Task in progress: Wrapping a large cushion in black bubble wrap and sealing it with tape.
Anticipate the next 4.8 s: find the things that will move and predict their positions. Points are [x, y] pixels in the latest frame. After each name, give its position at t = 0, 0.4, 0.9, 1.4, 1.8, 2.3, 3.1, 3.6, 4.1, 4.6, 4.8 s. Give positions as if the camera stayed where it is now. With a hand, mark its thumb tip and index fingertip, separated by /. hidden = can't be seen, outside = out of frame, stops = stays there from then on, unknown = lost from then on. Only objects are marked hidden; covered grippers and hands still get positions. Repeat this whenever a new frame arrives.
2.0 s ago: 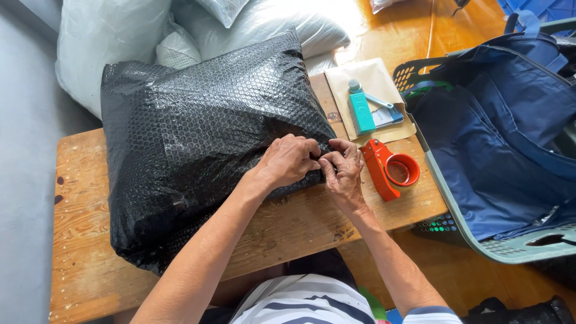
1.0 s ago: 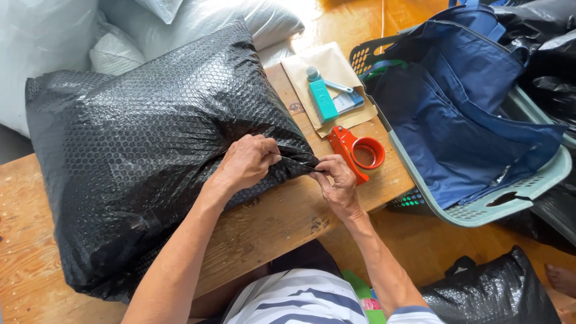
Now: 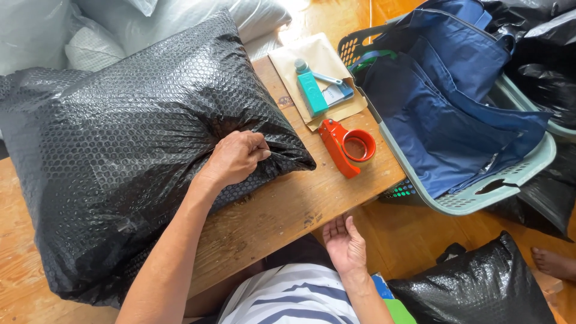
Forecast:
strip of clear tape: hidden hidden [354, 220] [275, 152] [272, 161] [265, 158] [267, 149] [270, 155] [270, 158] [284, 182] [286, 188]
left hand: [264, 151]/[265, 154] [267, 151]/[266, 153] [269, 152]/[266, 153] [267, 150]/[266, 152] [259, 148]/[259, 137] [258, 152]/[256, 157] [261, 158]/[255, 135] [264, 162]/[259, 148] [263, 164]/[259, 143] [271, 161]/[265, 159] [272, 164]/[269, 164]
right hand: [350, 219]/[344, 215] [352, 219]/[351, 218] [355, 230]/[359, 221] [290, 177]/[278, 145] [282, 158]/[245, 115] [279, 157]/[228, 111] [269, 155]/[274, 106] [268, 162]/[265, 153] [272, 162]/[274, 160] [279, 179]/[278, 176] [281, 184]/[279, 180]

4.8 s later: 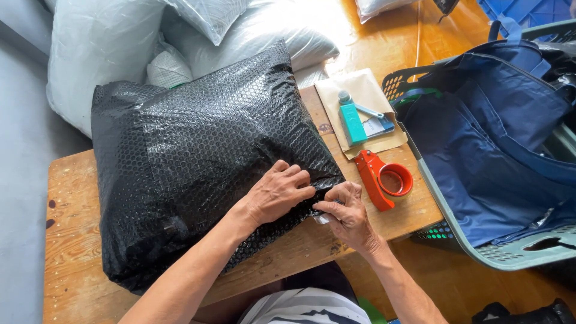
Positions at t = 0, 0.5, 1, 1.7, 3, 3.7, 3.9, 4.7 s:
strip of clear tape: [320, 217] [320, 216] [309, 192] [301, 170] [300, 166] hidden hidden hidden
left hand: [309, 192]/[307, 191] [310, 197]/[312, 194] [298, 183]/[285, 185] [289, 181]/[278, 184] [290, 166]/[274, 155] [287, 163]/[266, 138] [287, 163]/[266, 138] [292, 175]/[267, 138]
right hand: [317, 212]/[315, 208] [316, 211]/[313, 206] [304, 192]/[305, 187] [299, 179]/[310, 169] [299, 157]/[315, 157] [298, 167]/[317, 155] [304, 166]/[317, 154] [298, 172]/[317, 152]

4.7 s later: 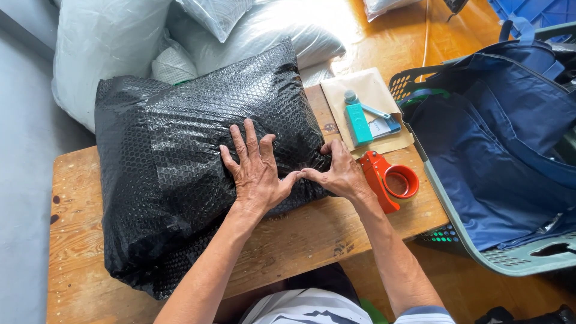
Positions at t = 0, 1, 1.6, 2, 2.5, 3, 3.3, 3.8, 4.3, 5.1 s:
cushion wrapped in black bubble wrap: [207, 157] [210, 165] [203, 173] [199, 168] [191, 170] [189, 168] [196, 167] [191, 174] [194, 168] [197, 178]
left hand: [298, 176]/[273, 139] [235, 206]/[199, 152] [172, 276]/[120, 237] [173, 285]/[127, 268] [173, 295]/[162, 291] [164, 292]/[161, 286] [169, 294]/[165, 288] [213, 231]/[206, 222] [215, 225]/[213, 219] [227, 237]/[214, 221]
right hand: [303, 174]/[323, 153] [318, 176]/[328, 150] [212, 292]/[191, 288] [193, 290]/[184, 294] [156, 290]/[158, 289] [202, 260]/[182, 252] [213, 248]/[204, 245] [217, 255]/[204, 256] [216, 256]/[203, 255] [209, 257]/[207, 256]

